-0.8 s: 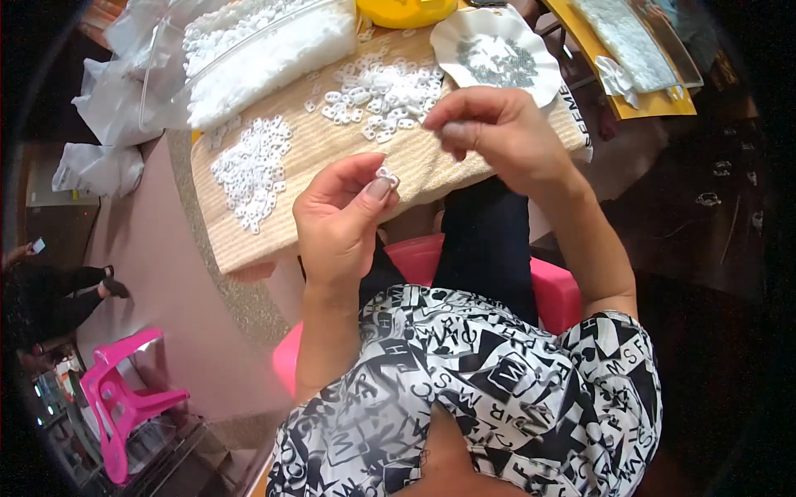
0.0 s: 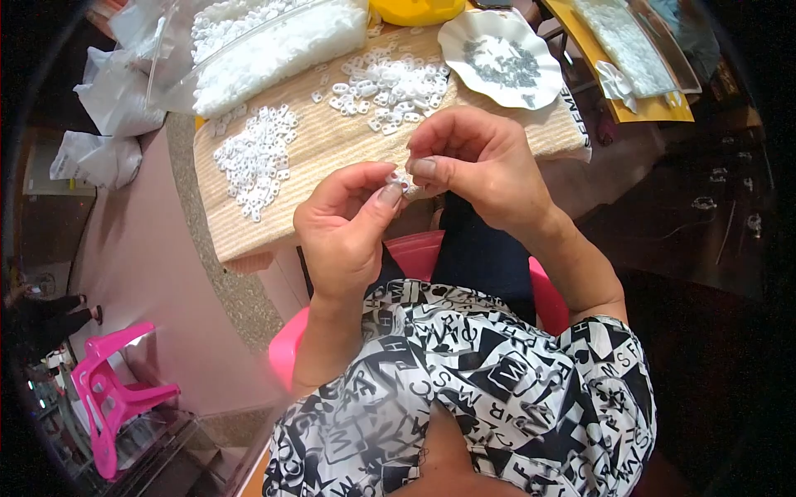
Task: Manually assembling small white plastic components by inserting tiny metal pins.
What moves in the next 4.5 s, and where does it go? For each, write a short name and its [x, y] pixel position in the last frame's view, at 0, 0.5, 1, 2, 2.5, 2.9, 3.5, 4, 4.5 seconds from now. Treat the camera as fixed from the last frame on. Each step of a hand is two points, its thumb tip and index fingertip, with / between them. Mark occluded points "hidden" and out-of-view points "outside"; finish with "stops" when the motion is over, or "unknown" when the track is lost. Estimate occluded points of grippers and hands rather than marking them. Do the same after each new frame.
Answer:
small white plastic component: [402, 181] [403, 186] [405, 193] [373, 171] [365, 167] [335, 159] [379, 171] [394, 178] [405, 190]
white plastic oval cover piece: hidden hidden hidden hidden hidden hidden [402, 171] [416, 173] [426, 172]
tiny metal pin: [409, 173] [404, 184] [405, 189] [375, 169] [366, 166] [336, 158] [380, 172] [395, 178] [405, 189]
left hand: [391, 190]/[386, 166] [396, 193]/[394, 179] [399, 195]/[397, 185] [371, 176]/[365, 159] [364, 170]/[357, 159] [330, 165]/[325, 152] [371, 178]/[368, 161] [386, 186]/[383, 166] [400, 197]/[394, 176]
right hand: [418, 166]/[413, 145] [419, 185]/[415, 170] [416, 187]/[410, 174] [385, 167]/[385, 163] [382, 156]/[381, 154] [379, 84]/[378, 83] [411, 170]/[397, 158] [419, 176]/[409, 167] [436, 175]/[430, 164]

